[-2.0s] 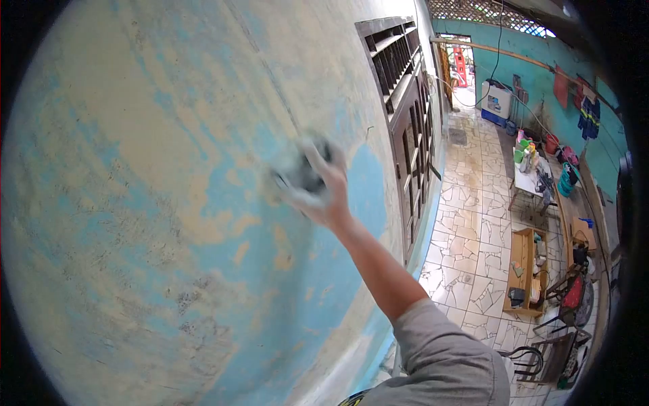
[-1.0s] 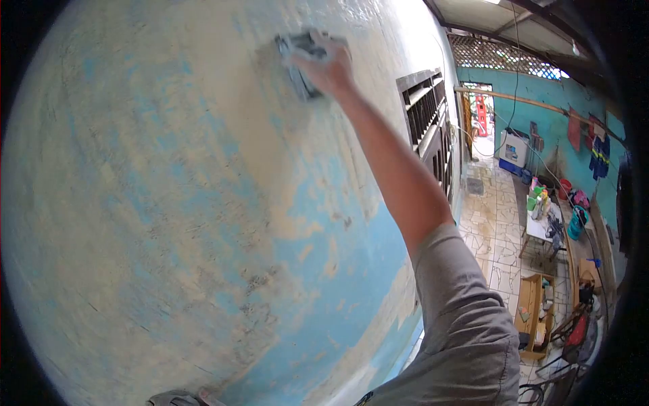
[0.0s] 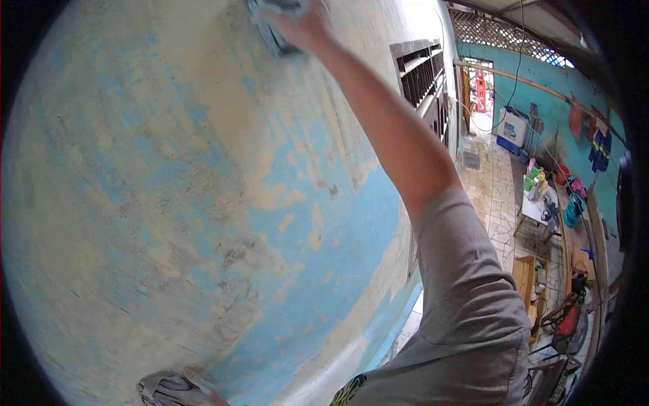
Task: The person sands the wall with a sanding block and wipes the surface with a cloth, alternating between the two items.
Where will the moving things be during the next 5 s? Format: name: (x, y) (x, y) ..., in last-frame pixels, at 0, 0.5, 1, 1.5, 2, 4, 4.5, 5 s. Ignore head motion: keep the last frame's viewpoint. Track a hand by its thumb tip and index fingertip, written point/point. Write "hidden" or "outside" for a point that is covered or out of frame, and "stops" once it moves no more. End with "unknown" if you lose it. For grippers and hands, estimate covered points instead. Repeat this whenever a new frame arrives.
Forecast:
sanding block with dark sandpaper: (281, 20) (351, 196) (347, 214) (387, 302) (425, 303) (423, 310) (422, 312) (409, 328)
gray wiping cloth: (167, 389) (169, 386) (169, 394) (226, 344) (189, 55) (267, 271) (181, 185) (244, 155)
left hand: (180, 367)/(150, 382) (179, 368)/(150, 380) (170, 375)/(148, 381) (264, 329)/(211, 315) (292, 117)/(288, 91) (257, 269)/(252, 253) (168, 146)/(161, 120) (253, 155)/(247, 132)
right hand: (250, 10)/outside (335, 210)/(351, 181) (332, 232)/(347, 201) (393, 288)/(382, 290) (430, 293)/(424, 296) (426, 303)/(422, 298) (425, 307)/(421, 298) (410, 323)/(405, 310)

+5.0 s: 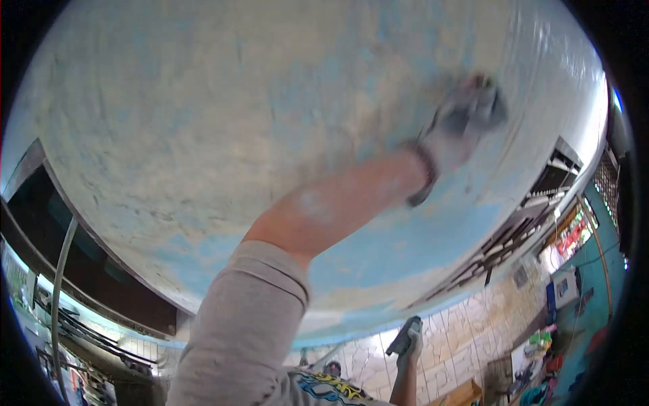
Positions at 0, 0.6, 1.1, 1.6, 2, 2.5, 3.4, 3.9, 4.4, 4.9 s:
sanding block with dark sandpaper: (405, 337) (410, 319) (438, 256) (383, 151) (381, 150) (376, 151) (383, 150) stops
gray wiping cloth: (469, 112) (397, 187) (183, 141) (76, 38) (127, 111) (174, 213) (54, 175) (54, 219) (45, 191) (77, 230)
left hand: (476, 118)/(482, 101) (414, 186)/(421, 156) (227, 124)/(217, 92) (88, 11)/(90, 11) (139, 95)/(118, 66) (183, 195)/(159, 177) (50, 157)/(51, 144) (54, 200)/(51, 196) (52, 180)/(51, 176) (86, 233)/(89, 228)
right hand: (411, 333)/(413, 322) (416, 315)/(417, 305) (435, 257)/(459, 226) (355, 165)/(387, 123) (355, 159)/(390, 124) (351, 155)/(387, 123) (359, 150)/(395, 124) (358, 149)/(398, 125) (359, 149)/(398, 126) (360, 149)/(403, 127)

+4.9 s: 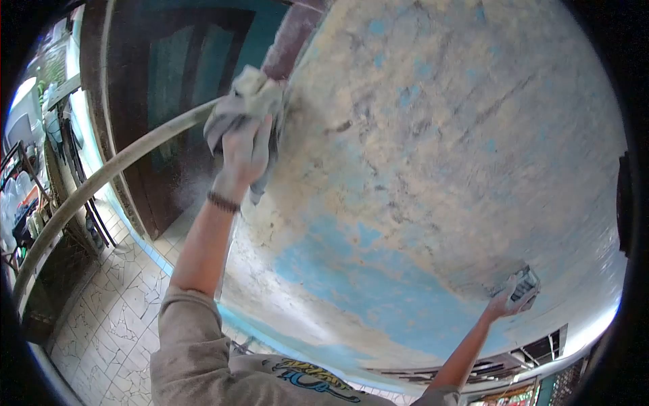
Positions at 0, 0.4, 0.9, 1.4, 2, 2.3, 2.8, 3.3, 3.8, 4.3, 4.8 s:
sanding block with dark sandpaper: (523, 286) (520, 287) (519, 285) (516, 289) (519, 288) (514, 285) (474, 358) (453, 380) (442, 390) (462, 364) (455, 355)
gray wiping cloth: (246, 115) (283, 239) (290, 275) (268, 273) (285, 277) (367, 262) (418, 173) (532, 178) (447, 334) (449, 331) (423, 345)
left hand: (259, 131)/(266, 129) (289, 235)/(289, 217) (300, 267)/(298, 249) (256, 250)/(257, 246) (275, 255)/(276, 250) (390, 282)/(387, 270) (440, 233)/(439, 219) (513, 225)/(516, 212) (445, 343)/(445, 347) (449, 323)/(455, 318) (432, 324)/(436, 336)
right hand: (516, 277)/(538, 283) (515, 277)/(538, 282) (516, 276)/(537, 283) (517, 275)/(536, 281) (517, 278)/(536, 282) (509, 279)/(532, 281) (473, 355)/(491, 351) (457, 376)/(466, 374) (451, 394)/(453, 382) (473, 375)/(476, 349) (464, 354)/(466, 336)

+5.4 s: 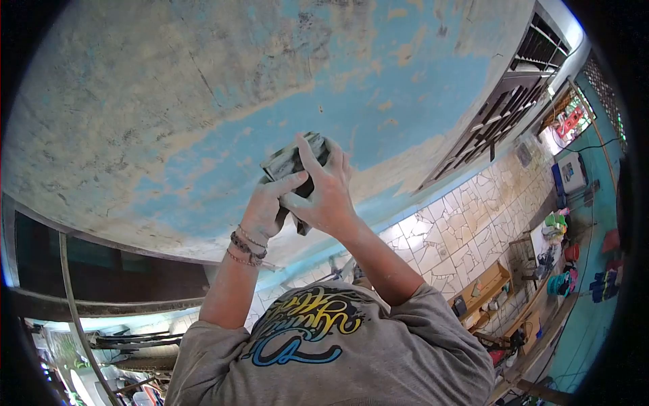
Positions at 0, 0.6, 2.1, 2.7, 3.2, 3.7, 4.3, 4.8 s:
sanding block with dark sandpaper: (296, 162) (303, 191) (359, 176) (358, 186) (362, 191) (375, 182) (365, 183) (410, 234)
gray wiping cloth: (294, 208) (349, 213) (367, 215) (383, 194) (394, 213) (405, 241) (410, 203) (413, 155)
left hand: (299, 171)/(302, 157) (299, 196)/(302, 178) (369, 190)/(352, 163) (358, 211)/(361, 202) (358, 193)/(354, 185) (362, 178)/(365, 174) (348, 181)/(355, 178) (384, 228)/(397, 208)
right hand: (284, 195)/(303, 137) (353, 189)/(345, 194) (377, 191)/(377, 187) (407, 190)/(407, 188) (406, 192)/(406, 194) (406, 222)/(406, 223) (377, 186)/(370, 180) (391, 159)/(398, 135)

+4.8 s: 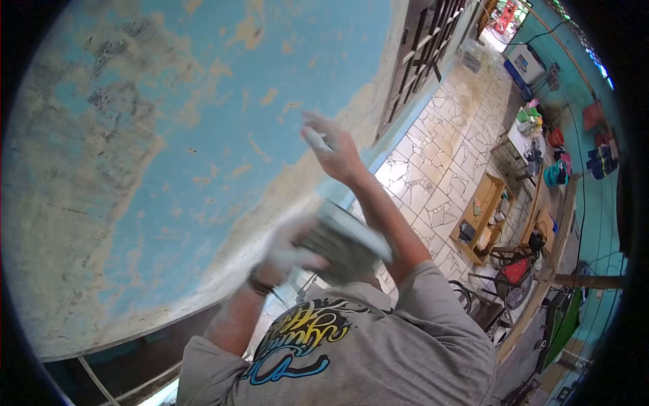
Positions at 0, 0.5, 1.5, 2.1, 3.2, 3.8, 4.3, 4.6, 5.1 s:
sanding block with dark sandpaper: (343, 244) (296, 166) (258, 169) (246, 192) (278, 155) (320, 146) (221, 83) (214, 88) (199, 98)
gray wiping cloth: (321, 138) (345, 169) (230, 178) (191, 255) (168, 220) (146, 125) (65, 192) (53, 209) (43, 205)
left hand: (306, 252)/(317, 218) (298, 209)/(309, 176) (268, 209)/(238, 181) (201, 228)/(165, 192) (223, 191)/(205, 120) (217, 91)/(208, 27) (61, 173)/(29, 149) (56, 204)/(18, 183) (53, 205)/(19, 180)
right hand: (295, 157)/(294, 124) (308, 164)/(301, 146) (250, 211)/(275, 138) (288, 162)/(227, 161) (287, 161)/(266, 139) (315, 154)/(320, 124) (211, 125)/(225, 59) (196, 123)/(211, 62) (183, 137)/(193, 76)

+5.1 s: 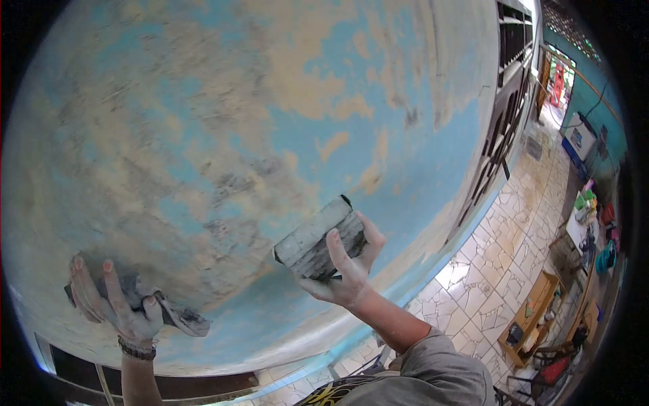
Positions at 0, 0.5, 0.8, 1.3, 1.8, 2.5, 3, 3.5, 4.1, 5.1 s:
sanding block with dark sandpaper: (320, 242) (290, 233) (294, 232) (315, 257) (319, 253) (311, 195) (346, 219) (353, 231) (329, 132) (304, 80)
gray wiping cloth: (135, 295) (130, 304) (135, 304) (141, 304) (141, 304) (148, 306) (150, 301) (149, 303) (146, 305) (139, 305)
right hand: (295, 268)/(321, 225) (270, 265)/(289, 206) (274, 266)/(290, 212) (297, 280)/(312, 236) (298, 278)/(318, 228) (300, 249)/(322, 191) (321, 259)/(344, 208) (328, 258)/(354, 206) (310, 206)/(348, 118) (283, 175)/(328, 60)

